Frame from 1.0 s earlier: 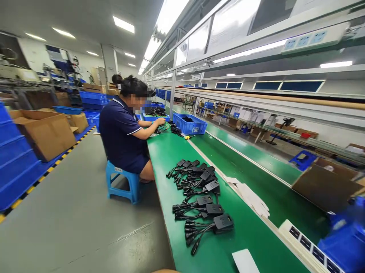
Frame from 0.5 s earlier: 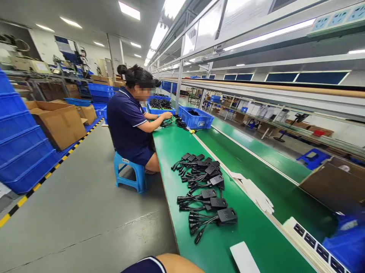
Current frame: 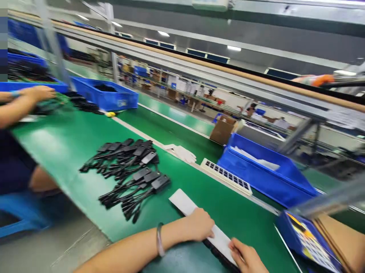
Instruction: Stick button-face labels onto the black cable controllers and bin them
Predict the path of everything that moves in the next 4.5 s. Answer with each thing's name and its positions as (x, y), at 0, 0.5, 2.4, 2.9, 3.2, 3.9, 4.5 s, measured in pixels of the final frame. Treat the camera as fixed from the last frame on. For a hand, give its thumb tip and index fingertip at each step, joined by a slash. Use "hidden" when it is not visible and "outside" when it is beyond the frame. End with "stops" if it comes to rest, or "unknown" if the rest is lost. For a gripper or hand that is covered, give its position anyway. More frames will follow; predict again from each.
white sheet of button labels: (208, 230) (207, 229) (205, 173) stops
black cable controller: hidden (164, 186) (165, 180) (204, 207) (206, 215) (205, 211) (203, 207)
black button-face label: hidden hidden (248, 219) (225, 204) (218, 213) (231, 191) (215, 195)
black controller cover: hidden hidden hidden (205, 205) (207, 213) (206, 208) (205, 206)
left hand: (217, 240)/(211, 233) (199, 219)/(197, 219) (165, 185)/(165, 179) (212, 217)/(209, 208) (210, 228)/(212, 213) (209, 210)/(210, 205) (201, 220)/(205, 191)
right hand: (231, 250)/(231, 255) (237, 255)/(237, 260) (261, 226)/(260, 223) (236, 205)/(233, 205) (226, 207)/(226, 210) (227, 208)/(235, 199) (203, 225)/(209, 204)

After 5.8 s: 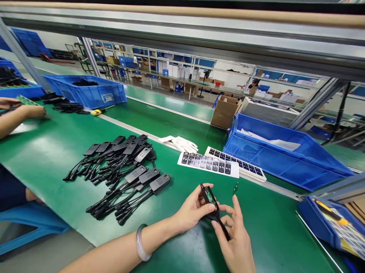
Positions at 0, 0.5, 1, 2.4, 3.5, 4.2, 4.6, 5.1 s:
black cable controller: (209, 199) (208, 205) (209, 205) (206, 206) (205, 206) (200, 193) (203, 196) (209, 197)
black button-face label: (236, 188) (228, 186) (259, 196) (224, 192) (221, 191) (222, 187) (231, 186) (232, 186)
black controller cover: hidden (211, 207) hidden hidden hidden (210, 213) (220, 209) (221, 208)
green circuit board with cables: (210, 198) (214, 199) (218, 200) (207, 206) (207, 207) (200, 192) (203, 194) (209, 196)
left hand: (216, 207)/(213, 187) (216, 206)/(215, 194) (214, 211)/(214, 192) (210, 198)/(208, 194) (209, 202)/(207, 198) (204, 186)/(206, 186) (214, 201)/(208, 195) (211, 196)/(212, 191)
right hand: (216, 220)/(235, 196) (223, 224)/(228, 197) (234, 224)/(253, 212) (215, 220)/(228, 198) (216, 215)/(225, 198) (214, 216)/(222, 192) (223, 213)/(232, 192) (212, 219)/(233, 195)

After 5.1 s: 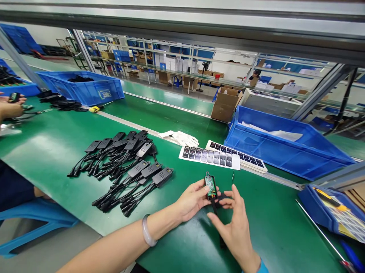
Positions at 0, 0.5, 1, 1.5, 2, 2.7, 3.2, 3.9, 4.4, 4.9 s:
black cable controller: (210, 188) (204, 189) (214, 197) (212, 197) (213, 196) (209, 196) (210, 198) (204, 190) (206, 189) (218, 205)
black button-face label: (233, 177) (243, 178) (252, 177) (242, 181) (237, 184) (229, 181) (224, 186) (233, 183) (234, 178) (232, 180)
green circuit board with cables: (210, 187) (225, 193) (227, 190) (214, 194) (213, 194) (210, 196) (211, 198) (204, 189) (207, 187) hidden
left hand: (213, 187)/(214, 183) (212, 189)/(213, 183) (214, 200)/(216, 182) (216, 203)/(216, 184) (216, 202)/(216, 184) (215, 190)/(212, 186) (216, 194)/(215, 188) (216, 194)/(208, 183) (214, 188)/(211, 185) (227, 228)/(225, 203)
right hand: (214, 209)/(234, 186) (237, 203)/(244, 182) (242, 206)/(253, 185) (228, 211)/(236, 197) (227, 214)/(233, 199) (218, 212)/(228, 192) (220, 205)/(228, 190) (219, 208)/(231, 186) (230, 195)/(236, 181) (228, 198)/(236, 184)

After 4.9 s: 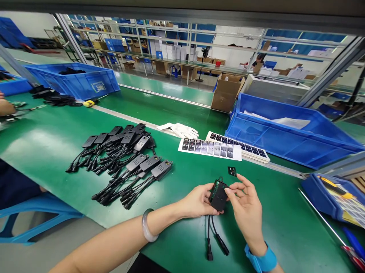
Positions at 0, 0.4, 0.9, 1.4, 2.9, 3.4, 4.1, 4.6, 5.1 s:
black cable controller: (218, 196) (219, 197) (218, 195) (217, 194) (222, 202) (221, 202) (220, 200) (217, 192) (229, 187)
black button-face label: (232, 171) (233, 172) (231, 172) (235, 170) (223, 202) (223, 202) (220, 200) (217, 192) (229, 186)
black controller cover: (218, 196) (220, 198) (218, 196) (218, 194) (222, 201) (222, 201) (221, 200) (217, 192) (230, 188)
left hand: (226, 218)/(225, 194) (227, 218)/(226, 194) (226, 213)/(226, 192) (226, 217)/(225, 190) (226, 217)/(228, 192) (227, 217)/(228, 194) (219, 191)/(225, 195) (221, 190)/(221, 187) (218, 187)/(222, 180)
right hand: (228, 189)/(237, 175) (230, 188)/(238, 177) (230, 187)/(237, 175) (235, 184)/(238, 173) (228, 191)/(229, 193) (227, 191)/(229, 194) (222, 192)/(226, 183) (222, 193)/(218, 180) (229, 196)/(229, 179)

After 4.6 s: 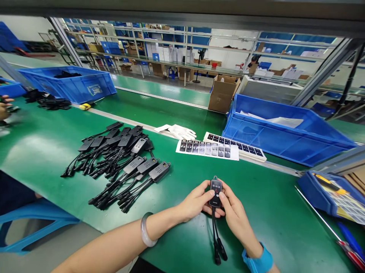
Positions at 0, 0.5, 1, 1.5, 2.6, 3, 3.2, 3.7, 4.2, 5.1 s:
white sheet of button labels: (207, 149) (207, 149) (207, 154) (207, 161) stops
black cable controller: (216, 193) (228, 187) hidden hidden (275, 206) stops
black cable controller: (159, 171) (159, 171) (159, 171) (159, 171) (211, 190) (220, 202) (220, 203) (220, 203) (220, 204) (217, 199)
black button-face label: (216, 193) (228, 186) hidden hidden (275, 206) stops
black button-face label: (227, 152) (227, 152) (227, 152) (224, 168) (237, 191) (223, 199) (222, 199) (222, 199) (222, 201) (217, 198)
black button-face label: (221, 151) (221, 151) (221, 151) (217, 165) (220, 161) stops
black controller cover: (216, 193) (228, 187) hidden hidden (275, 206) stops
left hand: (218, 190)/(219, 188) (216, 187)/(220, 181) (201, 171)/(198, 157) (201, 174)/(198, 161) (222, 202)/(217, 189) (225, 220)/(225, 195) (226, 222)/(225, 195) (225, 217)/(226, 195) (226, 218)/(227, 194) (218, 191)/(224, 193)
right hand: (220, 193)/(216, 180) (227, 196)/(227, 179) (232, 149)/(230, 148) (233, 159)/(234, 161) (248, 185)/(244, 185) (229, 190)/(228, 193) (226, 192)/(226, 195) (225, 193)/(226, 194) (224, 193)/(226, 194) (212, 202)/(218, 183)

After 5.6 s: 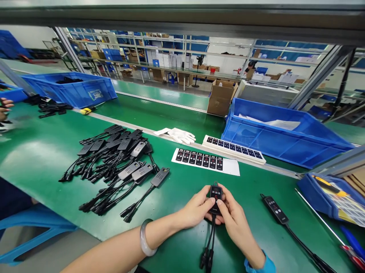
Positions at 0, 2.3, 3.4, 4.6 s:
black cable controller: (215, 199) (282, 197) stops
black cable controller: (160, 177) (187, 174) (221, 205) (218, 202)
black button-face label: (216, 197) (282, 197) stops
black button-face label: (220, 164) (243, 186) (223, 205) (218, 201)
left hand: (220, 198)/(220, 193) (190, 179)/(186, 169) (227, 221)/(223, 204) (218, 198)/(217, 200)
right hand: (219, 199)/(216, 184) (254, 185)/(252, 186) (226, 196)/(227, 198) (214, 204)/(218, 188)

